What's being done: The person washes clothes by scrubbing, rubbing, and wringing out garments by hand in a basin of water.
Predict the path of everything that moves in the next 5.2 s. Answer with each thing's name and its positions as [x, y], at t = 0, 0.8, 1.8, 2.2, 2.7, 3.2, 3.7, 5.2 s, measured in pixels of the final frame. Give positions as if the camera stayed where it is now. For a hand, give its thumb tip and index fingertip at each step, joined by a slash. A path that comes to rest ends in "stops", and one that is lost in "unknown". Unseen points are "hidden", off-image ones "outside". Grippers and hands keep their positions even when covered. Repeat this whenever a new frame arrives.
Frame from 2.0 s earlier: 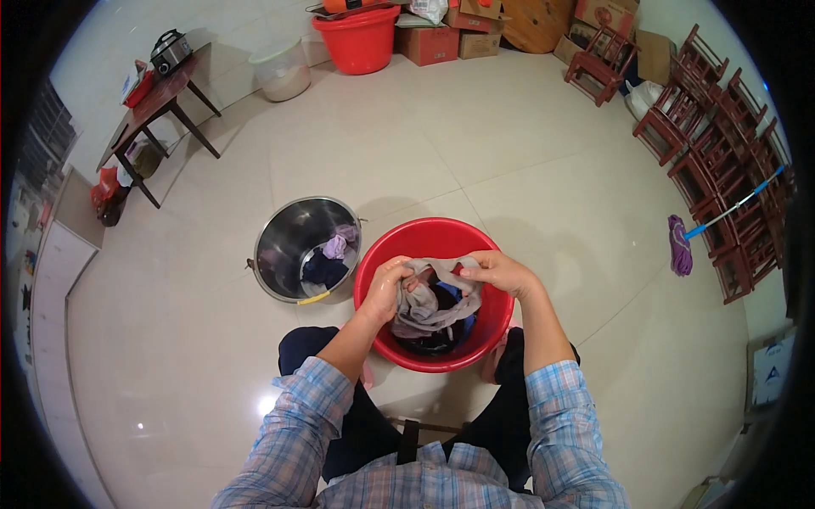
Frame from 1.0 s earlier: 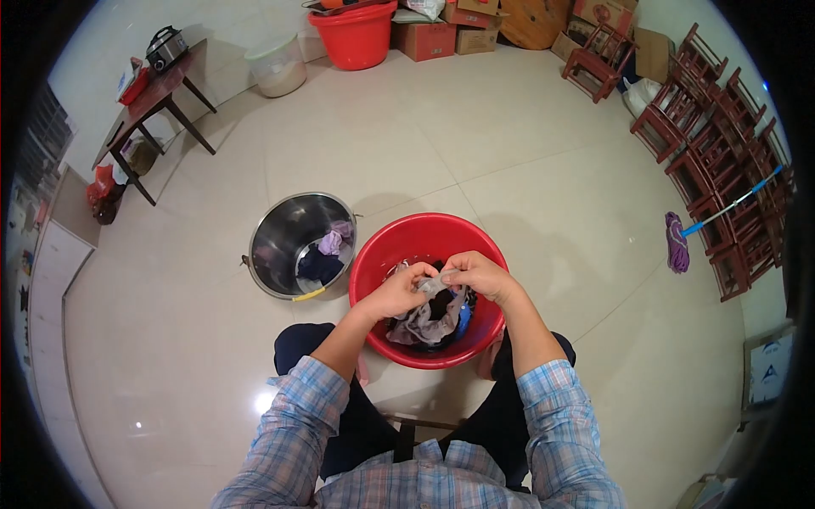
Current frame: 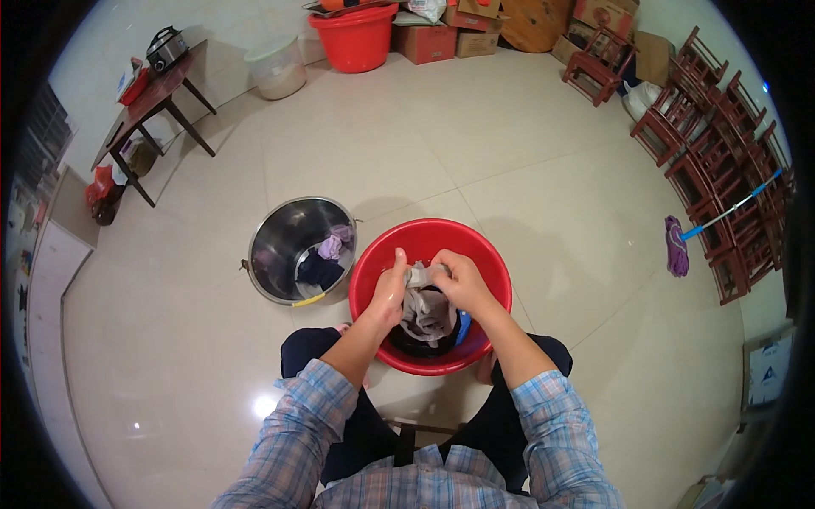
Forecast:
light grey garment: [425, 305] [417, 318] [420, 306] [416, 333] [414, 311] [407, 295] [419, 297] [425, 287]
left hand: [400, 250]/[417, 270] [392, 258]/[410, 272] [390, 253]/[403, 275] [394, 258]/[410, 272] [392, 251]/[407, 273] [408, 259]/[410, 264] [401, 261]/[405, 264] [407, 261]/[404, 256]
right hand: [435, 272]/[437, 272] [412, 270]/[421, 281] [430, 271]/[430, 279] [403, 286]/[412, 290] [417, 272]/[424, 281] [414, 300]/[425, 284] [436, 260]/[432, 277] [441, 279]/[435, 274]

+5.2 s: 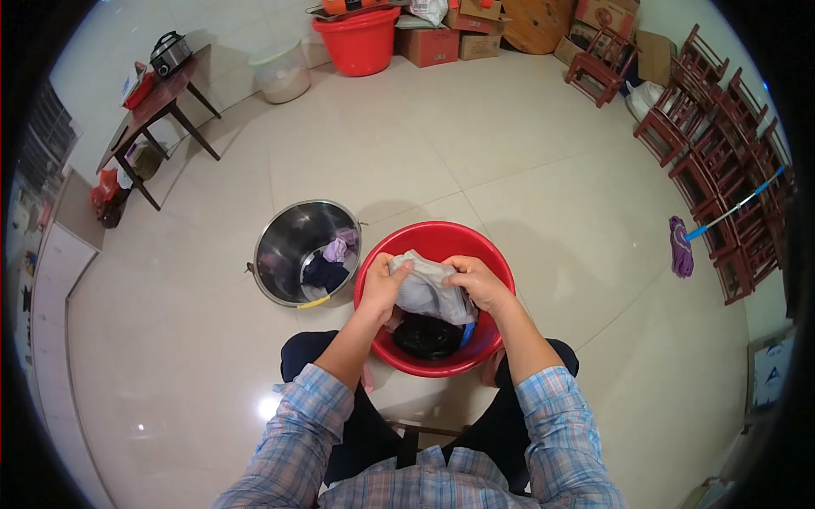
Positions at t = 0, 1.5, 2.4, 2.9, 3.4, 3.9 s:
light grey garment: [429, 289] [424, 295] [425, 289] [426, 294] [415, 309] [414, 307]
left hand: [411, 263]/[408, 258] [393, 249]/[404, 264] [387, 244]/[400, 262] [407, 251]/[416, 267] [418, 264]/[418, 279] [414, 261]/[413, 278]
right hand: [444, 281]/[439, 276] [437, 261]/[434, 274] [444, 268]/[439, 266] [462, 264]/[443, 250] [436, 305]/[432, 294] [436, 299]/[436, 297]

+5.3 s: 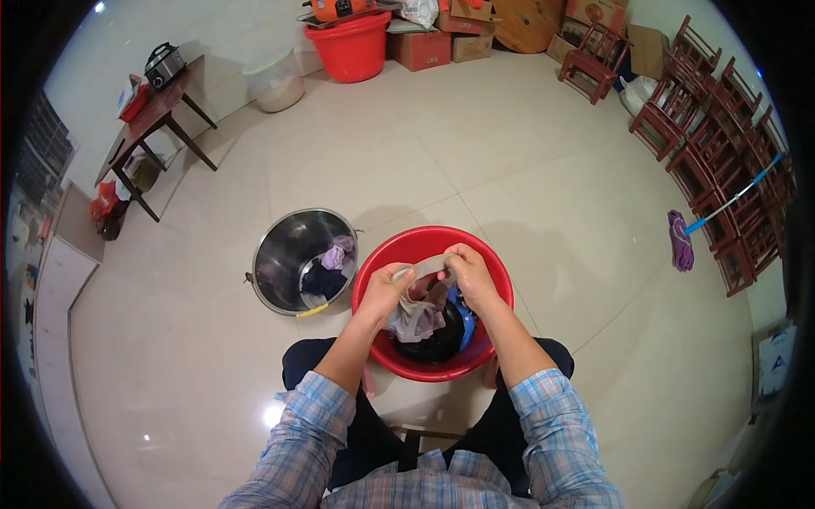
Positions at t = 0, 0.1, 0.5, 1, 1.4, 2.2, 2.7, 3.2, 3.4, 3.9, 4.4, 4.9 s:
light grey garment: [418, 308] [418, 308] [420, 335] [424, 332] [429, 336] [429, 335] [430, 319] [421, 313] [417, 313] [420, 311] [425, 346] [436, 319]
left hand: [412, 270]/[416, 272] [413, 270]/[418, 278] [394, 259]/[409, 276] [406, 269]/[421, 283] [404, 271]/[420, 280] [404, 271]/[422, 281] [410, 264]/[425, 288] [404, 270]/[400, 281] [400, 275]/[394, 278] [405, 263]/[417, 271] [404, 270]/[419, 275] [429, 286]/[432, 297]
right hand: [449, 260]/[444, 259] [449, 260]/[444, 259] [406, 280]/[416, 288] [417, 267]/[427, 279] [410, 275]/[418, 287] [411, 275]/[420, 279] [432, 251]/[431, 276] [455, 294]/[459, 296] [459, 286]/[461, 285] [427, 281]/[419, 277] [402, 285]/[412, 291] [457, 242]/[454, 266]

